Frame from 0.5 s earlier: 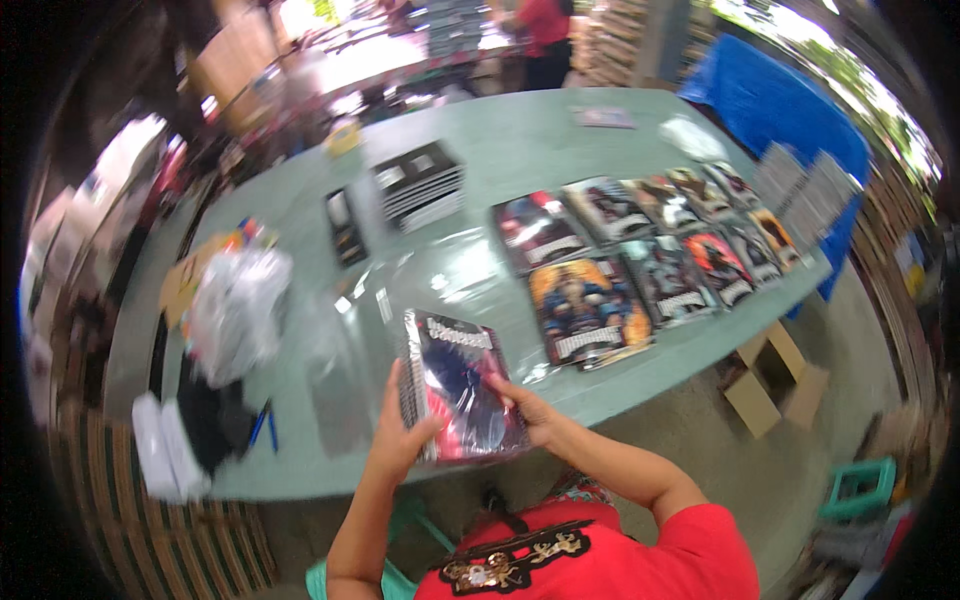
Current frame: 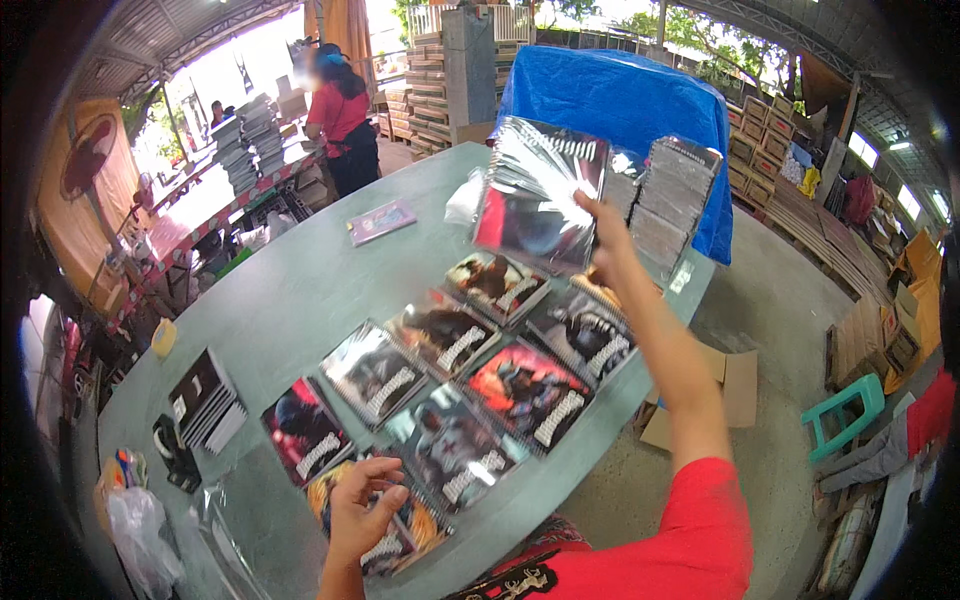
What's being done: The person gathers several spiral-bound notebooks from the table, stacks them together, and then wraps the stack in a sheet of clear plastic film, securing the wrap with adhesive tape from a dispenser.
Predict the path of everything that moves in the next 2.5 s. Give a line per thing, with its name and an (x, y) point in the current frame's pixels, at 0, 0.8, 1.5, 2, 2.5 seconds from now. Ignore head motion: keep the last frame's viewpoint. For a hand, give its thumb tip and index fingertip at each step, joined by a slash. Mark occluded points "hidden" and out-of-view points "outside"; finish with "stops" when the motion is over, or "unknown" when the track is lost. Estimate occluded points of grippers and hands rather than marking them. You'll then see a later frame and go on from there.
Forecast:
plastic-wrapped stack of notebooks: (540, 195) (618, 144) (604, 160) stops
spiral notebook with dark pink warrior cover: (306, 430) (306, 430) (294, 430) (481, 408) (519, 368)
spiral notebook with feather-headdress warrior cover: (374, 374) (374, 374) (374, 374) (375, 372) (497, 413)
left hand: (400, 498)/(390, 469) (457, 408)/(447, 401) (295, 430)/(272, 435) (360, 388)/(336, 396) (461, 456)/(443, 433)
right hand: (574, 199)/(578, 196) (603, 172)/(610, 142) (478, 321)/(468, 311) (500, 389)/(490, 385) (526, 393)/(514, 375)

